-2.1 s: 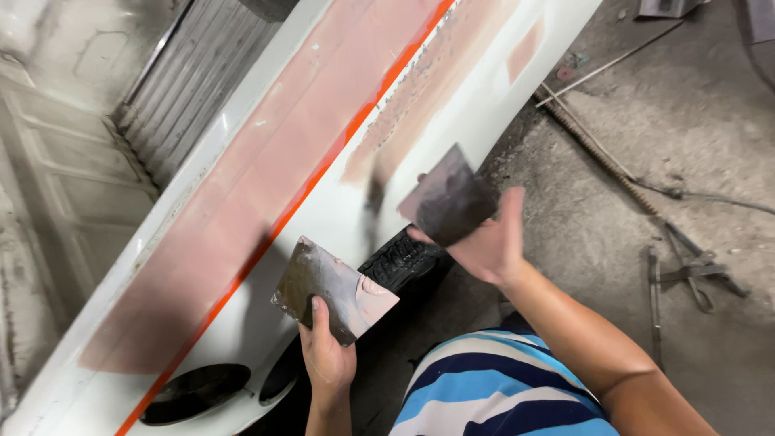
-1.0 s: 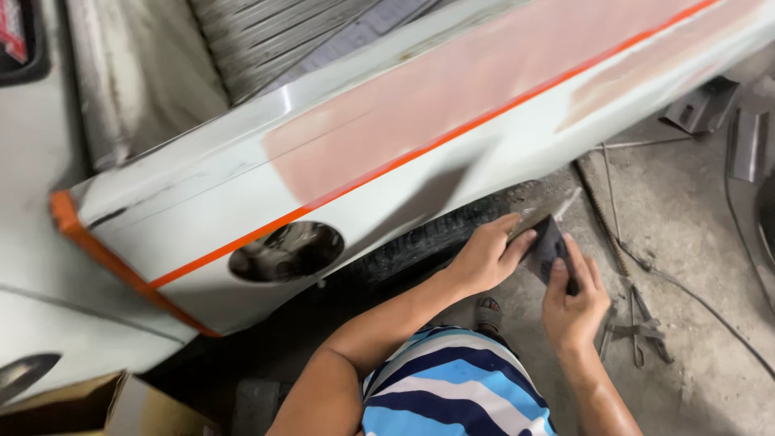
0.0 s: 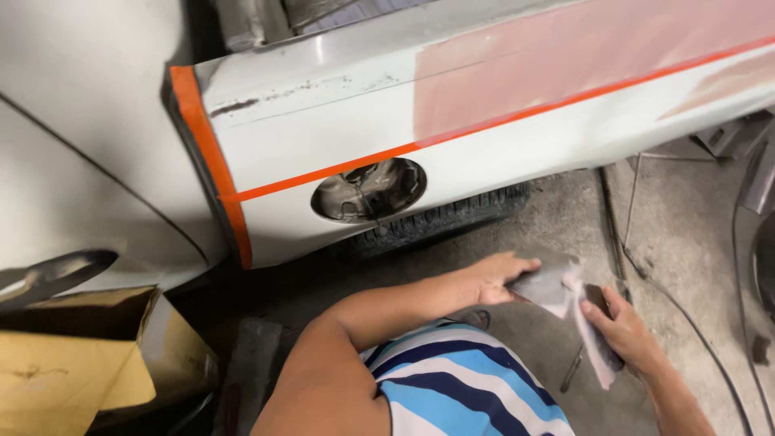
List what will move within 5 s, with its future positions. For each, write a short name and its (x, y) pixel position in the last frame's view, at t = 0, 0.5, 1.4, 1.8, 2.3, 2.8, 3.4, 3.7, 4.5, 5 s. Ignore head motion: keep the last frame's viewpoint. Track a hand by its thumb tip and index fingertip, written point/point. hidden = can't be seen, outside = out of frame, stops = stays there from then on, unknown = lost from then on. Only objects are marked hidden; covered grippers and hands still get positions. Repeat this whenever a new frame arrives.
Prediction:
metal putty spreader: (547, 281) (520, 278) (548, 269) (600, 314) (581, 286) (606, 260) (561, 310) (552, 276) (578, 320) (649, 372)
wider metal putty spreader: (598, 334) (597, 291) (565, 361) (604, 357) (633, 351) (604, 353) (594, 347) (680, 363) (727, 431) (671, 391)
left hand: (536, 257)/(537, 258) (522, 261)/(528, 256) (543, 254)/(548, 258) (567, 309)/(576, 321) (578, 274)/(578, 283) (609, 246)/(606, 254) (577, 289)/(576, 307) (544, 263)/(554, 276) (570, 300)/(579, 307) (657, 364)/(655, 352)
right hand: (576, 304)/(579, 295) (595, 321)/(581, 291) (576, 338)/(588, 333) (567, 363)/(606, 365) (645, 356)/(666, 343) (621, 345)/(618, 329) (617, 337)/(590, 325) (656, 376)/(676, 366) outside (648, 387)/(684, 380)

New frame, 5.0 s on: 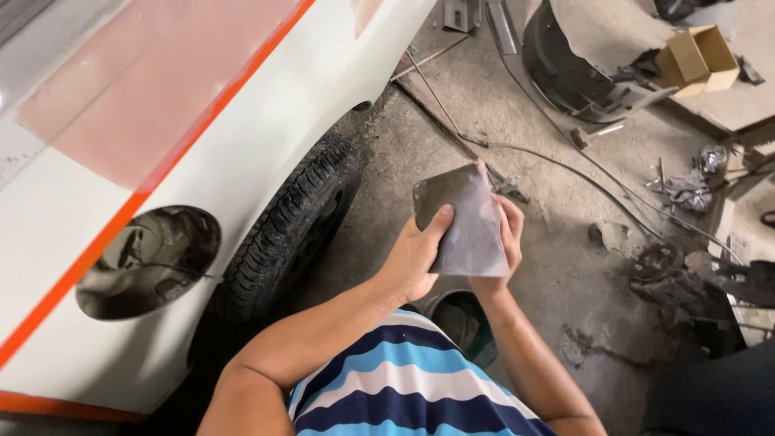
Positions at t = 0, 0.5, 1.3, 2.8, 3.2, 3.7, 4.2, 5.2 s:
metal putty spreader: (463, 220) (395, 219) (397, 227) (408, 280) (418, 263) (438, 265) (445, 243) (424, 298)
wider metal putty spreader: (492, 219) (458, 221) (432, 303) (494, 273) (493, 283) (478, 313) (473, 311) (472, 321)
left hand: (457, 211)/(460, 203) (388, 199)/(390, 205) (379, 214)/(399, 220) (401, 243)/(416, 250) (397, 226)/(419, 232) (414, 233)/(435, 237) (418, 206)/(434, 206) (423, 271)/(436, 275)
right hand: (475, 229)/(486, 207) (469, 237)/(490, 206) (435, 304)/(440, 295) (496, 289)/(498, 265) (491, 302)/(511, 281) (481, 329)/(498, 305) (469, 325)/(484, 305) (472, 308)/(488, 287)

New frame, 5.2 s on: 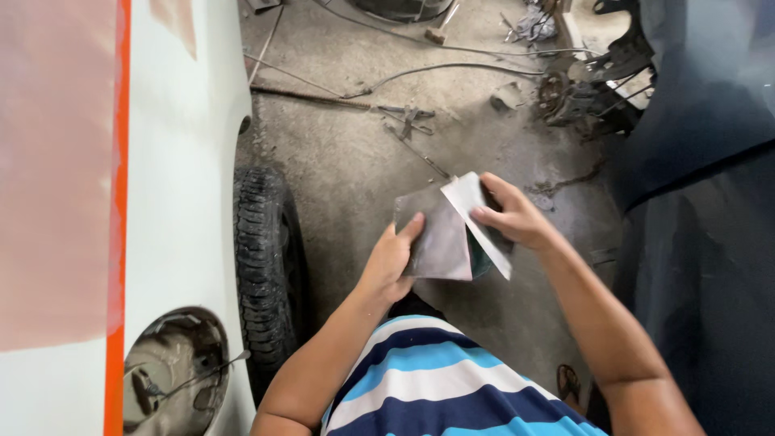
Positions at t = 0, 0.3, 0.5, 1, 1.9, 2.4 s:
metal putty spreader: (434, 233) (384, 183) (411, 231) (370, 180) (428, 188) (390, 204)
wider metal putty spreader: (480, 223) (460, 262) (448, 241) (438, 198) (419, 121) (420, 174)
left hand: (418, 212)/(429, 209) (365, 176)/(383, 175) (399, 206)/(412, 210) (342, 175)/(352, 168) (412, 172)/(403, 189) (378, 192)/(380, 188)
right hand: (473, 212)/(472, 189) (458, 244)/(443, 230) (449, 219)/(432, 209) (451, 216)/(427, 197) (428, 130)/(414, 101) (403, 163)/(399, 160)

